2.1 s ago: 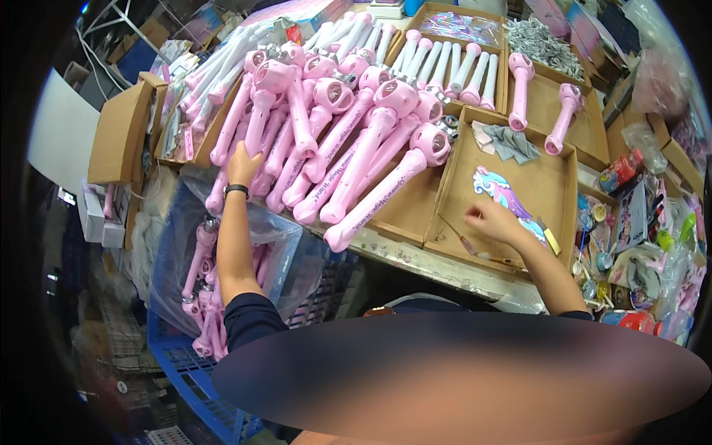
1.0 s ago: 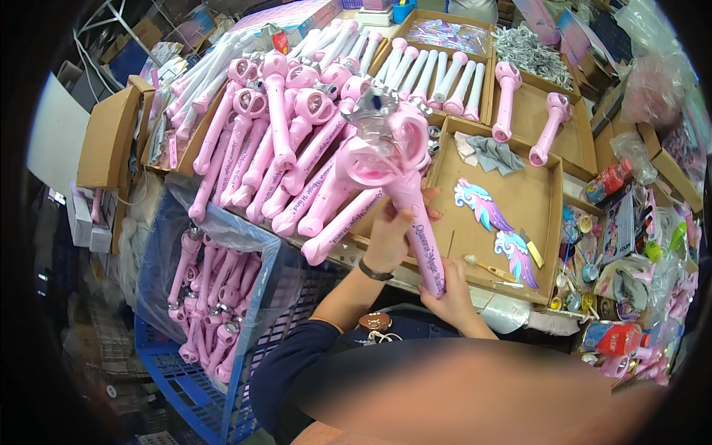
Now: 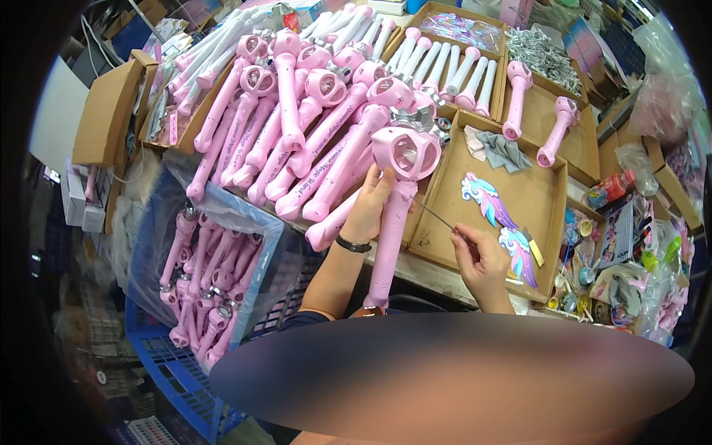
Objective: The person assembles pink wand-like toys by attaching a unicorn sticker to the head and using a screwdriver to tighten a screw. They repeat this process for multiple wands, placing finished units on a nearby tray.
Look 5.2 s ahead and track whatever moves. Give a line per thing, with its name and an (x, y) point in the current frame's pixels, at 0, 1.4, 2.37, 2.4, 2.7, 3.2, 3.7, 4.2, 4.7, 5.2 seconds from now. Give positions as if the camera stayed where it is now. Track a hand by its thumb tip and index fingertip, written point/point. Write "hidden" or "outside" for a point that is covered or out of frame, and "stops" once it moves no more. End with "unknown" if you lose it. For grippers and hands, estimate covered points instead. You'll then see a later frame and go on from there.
pink wand with silver crown: (397, 206) (398, 217) (392, 222) (392, 222) (393, 219) (397, 223) (393, 224) (360, 224) (371, 218) (393, 207)
small screwdriver: (454, 229) (458, 226) (445, 232) (445, 232) (448, 233) (446, 240) (444, 245) (458, 238) (461, 236) (422, 239)
left hand: (387, 169)/(400, 165) (419, 212)/(396, 171) (395, 199)/(394, 181) (395, 200)/(394, 181) (409, 214)/(386, 174) (412, 227)/(380, 176) (408, 228)/(382, 179) (349, 214)/(372, 210) (382, 232)/(387, 210) (361, 202)/(403, 170)
right hand: (453, 240)/(460, 230) (461, 232)/(462, 226) (448, 244)/(454, 236) (448, 244)/(454, 236) (449, 238)/(453, 233) (455, 239)/(445, 244) (447, 250)/(446, 248) (465, 254)/(462, 238) (467, 256)/(461, 243) (403, 286)/(417, 246)

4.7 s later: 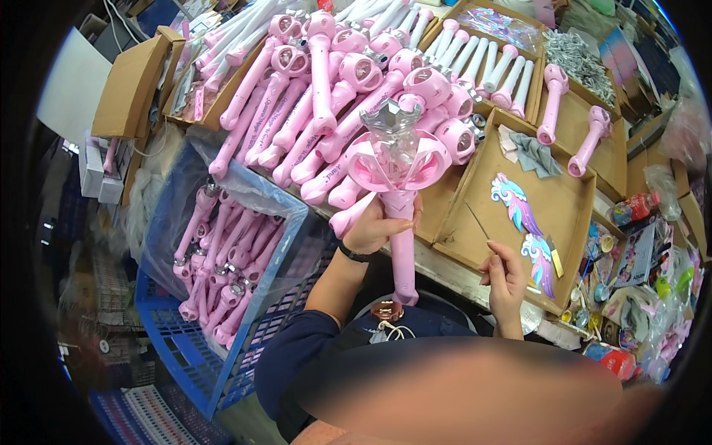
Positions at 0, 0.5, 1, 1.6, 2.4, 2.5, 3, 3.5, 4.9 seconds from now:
pink wand with silver crown: (399, 211) (423, 202) (438, 189) (431, 196) (424, 203) (425, 203) (425, 208) (429, 187) (434, 191)
small screwdriver: (488, 238) (448, 237) (462, 238) (480, 230) (483, 227) (482, 227) (492, 248) (460, 278) (448, 284)
left hand: (410, 226)/(417, 204) (394, 195)/(438, 165) (456, 208)/(461, 196) (407, 169)/(437, 168) (447, 207)/(408, 147) (447, 208)/(405, 147) (443, 217)/(413, 154) (419, 183)/(451, 164) (441, 189)/(452, 171)
right hand: (492, 260)/(487, 245) (424, 282)/(442, 243) (432, 275)/(455, 243) (476, 250)/(489, 237) (491, 233)/(491, 232) (492, 231)/(486, 235) (496, 253)/(493, 269) (435, 282)/(458, 272) (423, 294)/(447, 280)

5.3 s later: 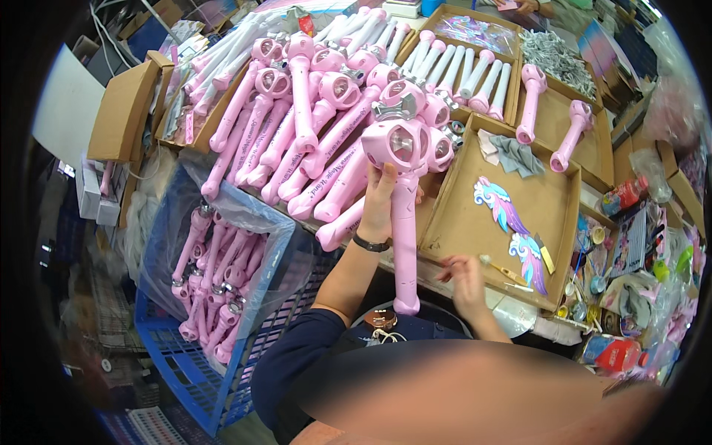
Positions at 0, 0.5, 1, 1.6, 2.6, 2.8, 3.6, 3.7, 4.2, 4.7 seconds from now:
pink wand with silver crown: (404, 198) (407, 207) (411, 210) (417, 216) (404, 218) (408, 218) (414, 225) (415, 227) (419, 233) (415, 217)
small screwdriver: (445, 265) (464, 216) (471, 220) (471, 235) (436, 228) (436, 228) hidden hidden hidden hidden
purple and blue wing decoration: (500, 206) (500, 206) (500, 206) (500, 206) (500, 206) (494, 217) (535, 198) (540, 214) (545, 230) (555, 245)
left hand: (387, 165)/(398, 155) (401, 177)/(402, 156) (428, 201)/(397, 153) (439, 228)/(404, 163) (410, 234)/(417, 209) (415, 235)/(421, 209) (369, 180)/(443, 209) (372, 181)/(442, 216) (379, 190)/(444, 229) (396, 179)/(423, 190)
right hand: (456, 265)/(447, 263) (469, 232)/(479, 223) (476, 232)/(485, 224) (480, 232)/(474, 240) (479, 191)/(483, 181) (483, 185)/(482, 175) (454, 211)/(448, 213) (451, 213)/(443, 220) (454, 225)/(444, 225) (470, 238)/(462, 226)

